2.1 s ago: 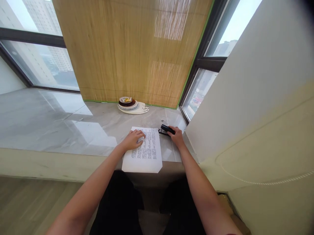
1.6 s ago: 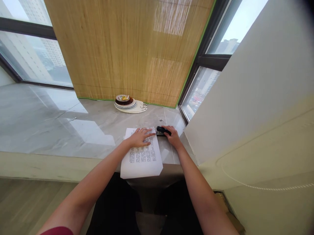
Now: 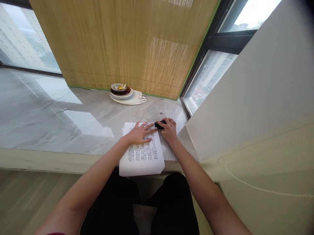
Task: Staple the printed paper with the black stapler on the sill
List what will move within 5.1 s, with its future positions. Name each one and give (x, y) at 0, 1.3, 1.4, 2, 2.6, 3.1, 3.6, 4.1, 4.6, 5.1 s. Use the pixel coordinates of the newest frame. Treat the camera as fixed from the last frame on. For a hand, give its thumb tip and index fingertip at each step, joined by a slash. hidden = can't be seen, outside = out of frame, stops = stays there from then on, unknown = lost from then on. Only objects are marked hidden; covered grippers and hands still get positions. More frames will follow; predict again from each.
black stapler: (160, 125) (159, 135) (161, 138) (132, 139) (132, 139) (132, 139) (132, 139) (132, 139) (151, 139) (149, 138)
printed paper sheets: (142, 149) (150, 146) (150, 146) (150, 146) (122, 148) (127, 150) (128, 149) (141, 146) (142, 144) (144, 146)
left hand: (152, 140)/(157, 130) (98, 132)/(96, 128) (98, 132)/(96, 128) (98, 132)/(95, 127) (97, 132)/(95, 129) (98, 132)/(95, 128) (99, 132)/(96, 128) (99, 132)/(95, 128) (104, 133)/(107, 127) (131, 140)/(134, 133)
right hand: (163, 128)/(155, 121) (154, 136)/(156, 134) (158, 130)/(161, 131) (154, 121)/(158, 115) (126, 120)/(128, 114) (130, 123)/(125, 117) (131, 124)/(125, 117) (144, 125)/(139, 122) (152, 132)/(152, 129) (154, 137)/(154, 129)

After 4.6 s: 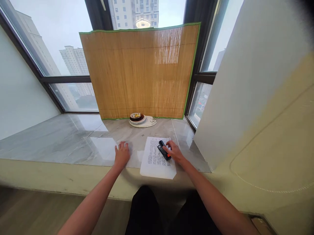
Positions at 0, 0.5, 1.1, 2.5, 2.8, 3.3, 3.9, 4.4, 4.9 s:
black stapler: (164, 150) (163, 149) (162, 149) (155, 148) (160, 149) stops
left hand: (129, 150)/(130, 145) (149, 155)/(151, 150) (148, 154)/(149, 146) (144, 148)/(145, 143) (145, 148)/(145, 146) (160, 152)/(161, 152) (137, 150)/(133, 146) (136, 150)/(133, 147) (139, 139)/(143, 135)
right hand: (164, 147)/(164, 145) (167, 151)/(166, 144) (167, 148)/(169, 149) (161, 151)/(157, 148) (160, 150)/(161, 146) (160, 157)/(157, 155) (173, 136)/(172, 136) (174, 139)/(173, 138) (174, 143)/(173, 141)

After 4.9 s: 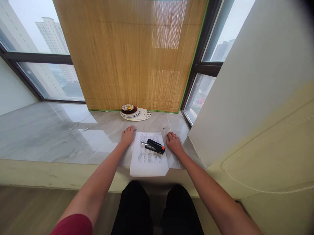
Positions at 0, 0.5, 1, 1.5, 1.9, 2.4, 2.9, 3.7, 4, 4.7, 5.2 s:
black stapler: (155, 146) (155, 146) (154, 149) (154, 149) (154, 149) (156, 151) (160, 151) (167, 151) (162, 158) (175, 159) (130, 155)
left hand: (131, 134)/(135, 129) (133, 140)/(136, 140) (140, 144)/(139, 147) (139, 145)/(142, 144) (139, 144)/(143, 142) (144, 146)/(146, 146) (145, 147)/(147, 147) (143, 146)/(145, 145) (144, 151)/(146, 146) (117, 144)/(114, 139) (116, 145)/(114, 140)
right hand: (168, 138)/(166, 136) (168, 138)/(166, 136) (154, 151)/(154, 141) (156, 151)/(154, 143) (156, 151)/(154, 144) (158, 151)/(154, 144) (159, 150)/(156, 143) (163, 148)/(160, 142) (158, 153)/(155, 148) (168, 147)/(166, 144) (155, 134)/(157, 129)

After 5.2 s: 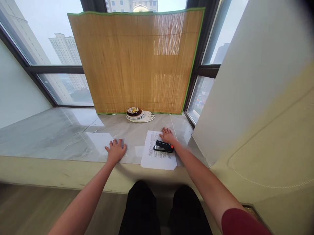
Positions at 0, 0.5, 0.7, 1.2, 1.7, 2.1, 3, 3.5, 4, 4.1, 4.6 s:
black stapler: (163, 147) (163, 147) (163, 147) (163, 147) (165, 144) (177, 137) stops
printed paper sheets: (159, 151) (135, 152) (145, 153) (157, 153) (159, 153) (160, 152) (158, 146) (158, 147) (158, 149) stops
left hand: (124, 145)/(122, 140) (118, 146)/(121, 141) (119, 146)/(121, 141) (119, 146)/(121, 141) (151, 147)/(153, 142) (151, 148)/(153, 143) (167, 144)/(172, 138) stops
right hand: (160, 135)/(161, 130) (139, 137)/(137, 132) (149, 137)/(146, 133) (163, 136)/(161, 136) (169, 146)/(167, 141) (181, 139)/(179, 133) (176, 133)/(173, 129) (176, 133)/(172, 129) stops

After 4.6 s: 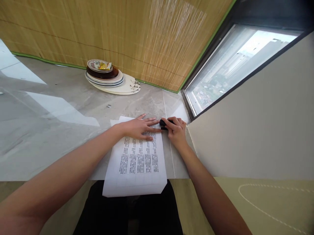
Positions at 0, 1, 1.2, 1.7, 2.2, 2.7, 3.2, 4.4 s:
black stapler: (165, 124) (151, 115) (140, 125) (140, 119) (141, 120) (145, 107) (146, 114) (143, 123)
printed paper sheets: (137, 156) (145, 149) stops
left hand: (153, 141)/(162, 132) (131, 106)/(137, 106) (128, 106)/(134, 105) (131, 106)/(137, 108) (129, 106)/(133, 102) (133, 94)/(138, 98) (133, 95)/(137, 93) (118, 102)/(115, 99)
right hand: (168, 125)/(160, 118) (150, 115)/(151, 105) (141, 128)/(138, 120) (144, 122)/(139, 115) (150, 125)/(143, 116) (150, 114)/(143, 108) (148, 122)/(147, 115) (165, 109)/(164, 108)

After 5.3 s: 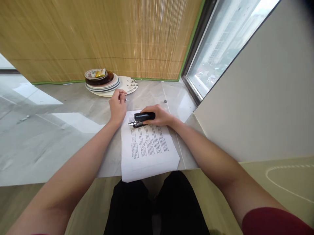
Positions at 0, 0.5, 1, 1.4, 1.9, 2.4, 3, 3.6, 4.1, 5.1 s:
black stapler: (143, 119) (148, 107) (149, 106) (149, 106) (149, 106) (149, 107) (150, 106) (152, 106) (155, 109) (164, 105)
printed paper sheets: (148, 144) (148, 144) (148, 144) (148, 144) (148, 144) (148, 144) (148, 144) (148, 144) (148, 144) (134, 140)
small strip of staples: (126, 99) (127, 99) (125, 97) (127, 99) (133, 102) hidden hidden hidden hidden hidden
left hand: (125, 92)/(126, 96) (128, 91)/(128, 97) (137, 98)/(133, 92) (138, 99)/(137, 97) (141, 103)/(138, 97) (138, 101)/(136, 96) (143, 106)/(141, 100) (144, 109)/(144, 107) (146, 112)/(144, 107) (140, 116)/(154, 114)
right hand: (143, 123)/(140, 115) (146, 111)/(146, 104) (146, 110)/(147, 103) (146, 109)/(146, 103) (146, 110)/(147, 103) (146, 109)/(146, 103) (146, 109)/(147, 103) (148, 110)/(149, 104) (153, 113)/(151, 105) (160, 109)/(159, 102)

